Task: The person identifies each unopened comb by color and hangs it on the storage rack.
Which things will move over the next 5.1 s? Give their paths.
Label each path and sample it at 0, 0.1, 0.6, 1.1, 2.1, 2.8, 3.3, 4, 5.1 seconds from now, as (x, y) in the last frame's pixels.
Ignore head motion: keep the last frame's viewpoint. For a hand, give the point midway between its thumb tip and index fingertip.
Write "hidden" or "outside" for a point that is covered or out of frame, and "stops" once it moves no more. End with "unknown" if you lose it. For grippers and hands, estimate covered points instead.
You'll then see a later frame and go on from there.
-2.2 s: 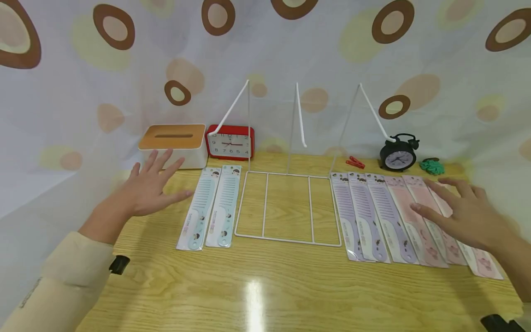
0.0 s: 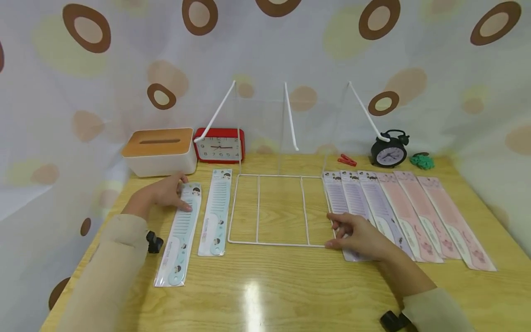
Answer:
packaged light blue comb: (179, 233) (174, 241) (173, 240) (202, 198) (225, 157) (238, 138) (232, 134) stops
packaged light blue comb: (216, 212) (216, 212) (216, 212) (216, 212) (216, 212) (216, 212) (216, 212) (216, 212) (210, 223)
left hand: (200, 195) (194, 197) (188, 182) (190, 151) (222, 122) (234, 111) (231, 121) (224, 171) (213, 179)

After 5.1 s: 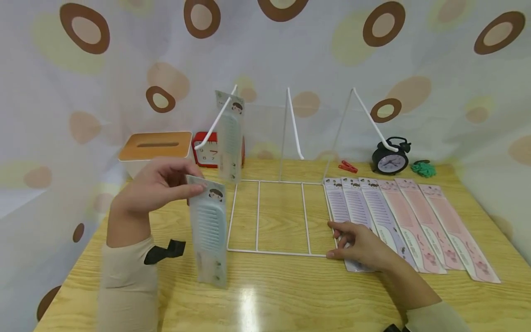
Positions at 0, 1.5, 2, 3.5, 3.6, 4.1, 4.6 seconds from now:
packaged light blue comb: (209, 231) (229, 153) (237, 151) (226, 155) stops
packaged purple comb: (341, 218) (341, 218) (341, 218) (341, 218) (341, 218) (348, 226) (351, 235)
left hand: (212, 185) (227, 148) (233, 151) (241, 234) stops
right hand: (331, 235) (331, 234) (331, 235) (337, 192) (337, 192) (341, 180) (340, 186)

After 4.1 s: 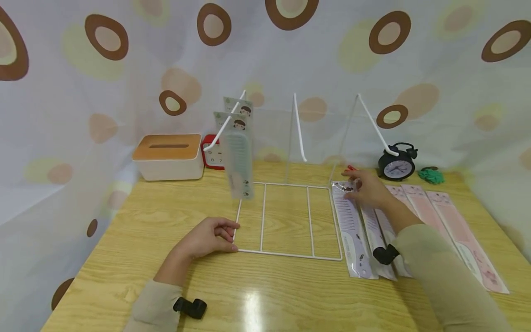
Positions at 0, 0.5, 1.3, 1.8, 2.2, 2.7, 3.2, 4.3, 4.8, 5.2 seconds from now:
packaged purple comb: (352, 230) (355, 239) (332, 228) (301, 211) (283, 157) (288, 152) (290, 149) stops
packaged purple comb: (373, 231) (373, 231) (373, 231) (373, 231) (373, 231) (373, 231) (373, 231) (379, 236) (362, 231) (341, 216)
right hand: (346, 184) (345, 190) (346, 179) (312, 152) (310, 130) (314, 123) (341, 154) (358, 188) (361, 167) (347, 171)

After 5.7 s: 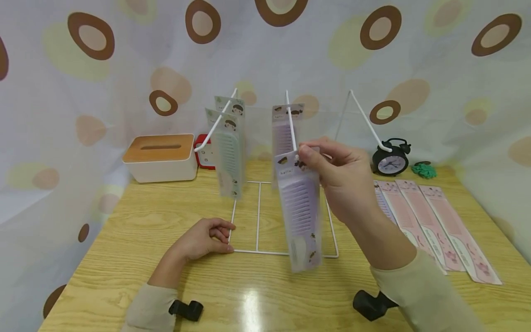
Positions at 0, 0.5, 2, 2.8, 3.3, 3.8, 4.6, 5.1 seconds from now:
packaged purple comb: (300, 210) (282, 176) (283, 164) stops
packaged purple comb: (387, 210) (387, 210) (387, 210) (388, 225) (388, 234) (365, 231) (296, 209) (288, 186)
right hand: (307, 149) (306, 141) (356, 175) (362, 189) (368, 177) (361, 169) (307, 152) (312, 152)

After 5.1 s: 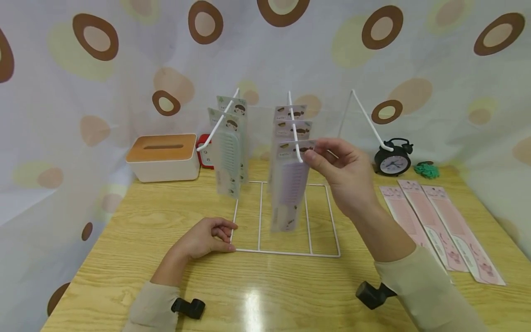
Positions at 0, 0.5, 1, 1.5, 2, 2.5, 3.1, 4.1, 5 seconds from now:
packaged pink comb: (412, 229) (412, 229) (412, 229) (414, 233) (410, 235) (399, 236) (387, 200) (342, 155) (343, 142)
right hand: (313, 151) (327, 157) (360, 173) (387, 189) (381, 194) (381, 182) (416, 162) (376, 118) (386, 129)

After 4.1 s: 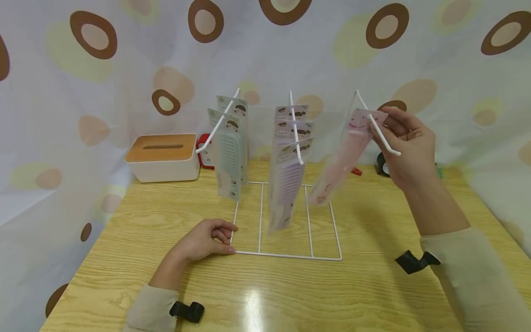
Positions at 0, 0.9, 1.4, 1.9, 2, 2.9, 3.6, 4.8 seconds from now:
packaged pink comb: (345, 157) (345, 143) stops
packaged pink comb: (435, 232) (435, 232) (435, 232) (438, 231) (438, 229) (419, 246) (420, 219) (360, 180)
right hand: (380, 119) (389, 130) (405, 178) (410, 192) (411, 189) (390, 200) (436, 168) (393, 137)

